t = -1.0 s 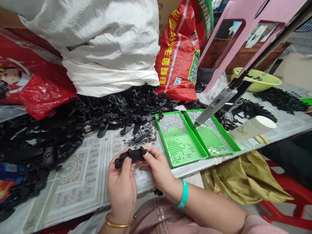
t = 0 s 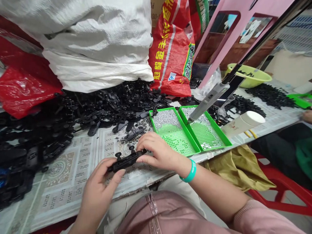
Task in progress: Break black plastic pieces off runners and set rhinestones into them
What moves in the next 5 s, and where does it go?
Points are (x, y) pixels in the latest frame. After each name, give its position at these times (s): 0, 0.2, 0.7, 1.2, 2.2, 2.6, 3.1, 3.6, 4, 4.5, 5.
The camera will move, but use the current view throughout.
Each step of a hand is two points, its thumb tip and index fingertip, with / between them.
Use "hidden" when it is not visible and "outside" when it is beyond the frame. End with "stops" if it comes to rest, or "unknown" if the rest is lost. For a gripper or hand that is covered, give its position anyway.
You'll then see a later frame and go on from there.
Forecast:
black plastic assembly with cover and knobbed arms: (127, 161) (131, 160) (133, 159) (133, 160) (135, 160) (134, 162) (138, 159) (147, 162) (143, 162) (149, 160) (151, 155)
grey hanging electric screwdriver: (209, 101) (209, 101) (209, 101) (209, 101) (209, 101) (209, 101) (209, 101) (209, 101) (209, 101) (209, 101) (223, 99)
left hand: (117, 168)/(116, 161) (122, 168)/(123, 166) (125, 165)/(127, 164) (126, 163)/(127, 163) (129, 170)/(128, 167) (128, 170)/(128, 168) (131, 166)/(128, 161) (151, 169)/(144, 164) (144, 158)/(137, 158) (150, 155)/(144, 155) (153, 151)/(147, 153)
right hand: (136, 163)/(139, 154) (139, 161)/(140, 155) (144, 159)/(143, 154) (143, 163)/(144, 155) (147, 159)/(146, 151) (145, 160)/(145, 153) (145, 161)/(146, 155) (155, 161)/(153, 156) (168, 132)/(165, 136) (183, 128)/(179, 125) (203, 107)/(204, 103)

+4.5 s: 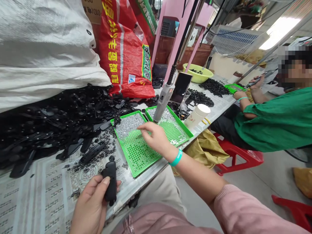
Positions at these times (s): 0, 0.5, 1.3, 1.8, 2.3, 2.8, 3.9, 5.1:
black plastic assembly with cover and knobbed arms: (110, 181) (114, 173) (116, 172) (116, 170) (117, 171) (115, 175) (122, 188) (121, 185)
grey hanging electric screwdriver: (163, 103) (170, 99) (146, 119) (153, 123) (141, 133) (140, 145) (147, 120) (144, 132)
left hand: (110, 175)/(104, 177) (114, 169)/(109, 172) (117, 166)/(111, 170) (117, 165)/(113, 169) (117, 165)/(114, 169) (116, 166)/(114, 172) (123, 172)/(120, 171) (122, 170)/(118, 170)
right hand: (145, 133)/(141, 130) (155, 109)/(157, 104) (137, 122)/(133, 122) (150, 122)/(136, 124) (134, 139)/(123, 138) (121, 162)/(113, 159) (141, 124)/(132, 121) (142, 135)/(125, 136)

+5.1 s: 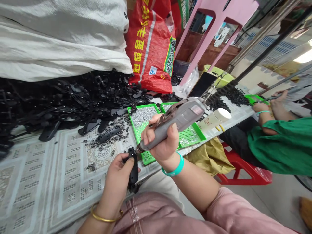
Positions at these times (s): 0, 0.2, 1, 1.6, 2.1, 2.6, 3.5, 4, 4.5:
black plastic assembly with cover and knobbed arms: (133, 170) (133, 170) (131, 163) (132, 142) (134, 143) (123, 151) (126, 152) (124, 153) (123, 157)
grey hanging electric screwdriver: (175, 122) (169, 124) (184, 135) (164, 113) (165, 113) (171, 112) (174, 116) (155, 123) (151, 130)
left hand: (135, 155)/(130, 156) (136, 156)/(130, 156) (133, 153)/(129, 152) (133, 157)/(124, 150) (130, 159)/(126, 160) (125, 161)/(119, 167) (127, 159)/(125, 161) (127, 160)/(127, 161) (126, 159)/(128, 159)
right hand: (171, 124)/(152, 123) (165, 125)/(148, 125) (162, 145)/(146, 131) (137, 127)/(142, 112) (140, 128)/(145, 115) (165, 112)/(155, 110) (174, 115)/(154, 115) (154, 124)/(135, 124) (138, 140)/(128, 141)

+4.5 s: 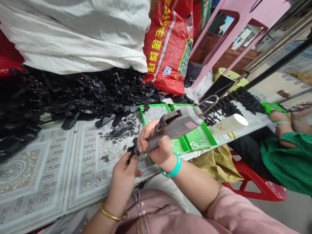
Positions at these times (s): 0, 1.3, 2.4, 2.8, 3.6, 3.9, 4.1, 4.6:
black plastic assembly with cover and knobbed arms: (133, 153) hidden (25, 164) stops
grey hanging electric screwdriver: (173, 128) (215, 119) (199, 100) stops
black plastic mechanism with knobbed arms: hidden hidden (149, 165) (95, 182) (83, 182) (83, 181) (81, 180) (92, 173)
left hand: (138, 155)/(139, 155) (114, 126)/(110, 126) (135, 157)/(137, 161) (94, 169)/(95, 169) (83, 169)/(81, 167) (82, 166)/(82, 166) (83, 163)/(82, 162) (99, 162)/(92, 160)
right hand: (160, 137)/(146, 137) (209, 121)/(197, 113) (149, 177)/(143, 155) (106, 171)/(110, 167) (107, 143)/(109, 143) (101, 150)/(101, 149) (88, 169)/(88, 171) (98, 166)/(100, 162)

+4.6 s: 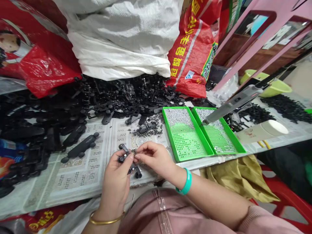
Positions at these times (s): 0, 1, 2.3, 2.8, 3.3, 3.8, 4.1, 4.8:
black plastic mechanism with knobbed arms: (130, 161) (136, 166) (122, 162) (125, 151) (129, 149) (130, 147) (130, 148) (135, 151)
left hand: (136, 153)/(128, 151) (138, 155)/(136, 153) (123, 158)/(124, 158) (132, 153)/(129, 150) (132, 154)/(132, 150) (134, 154)/(132, 150) (137, 154)/(134, 151) (140, 157)/(138, 152)
right hand: (135, 156)/(136, 153) (136, 150)/(140, 152) (145, 138)/(145, 136) (137, 144)/(139, 147) (138, 151)/(138, 151) (137, 154)/(136, 154) (136, 156)/(136, 154) (142, 156)/(139, 158)

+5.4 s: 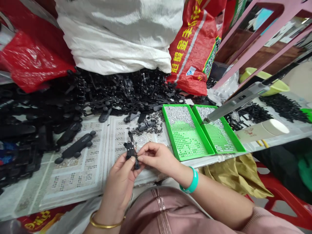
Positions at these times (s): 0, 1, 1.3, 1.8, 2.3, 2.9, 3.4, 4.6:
black plastic mechanism with knobbed arms: (132, 151) (157, 151) (150, 154) (150, 163) (152, 157) (153, 154) (146, 157) (142, 156)
black oval plastic cover: hidden hidden (128, 146) (126, 148) (137, 165) (133, 156) (136, 158) (135, 151)
right hand: (138, 156)/(139, 153) (151, 146)/(150, 138) (144, 153)/(145, 143) (141, 159)/(144, 160) (144, 153)/(145, 150) (144, 149)/(146, 147) (137, 151)/(140, 151) (135, 151)/(146, 155)

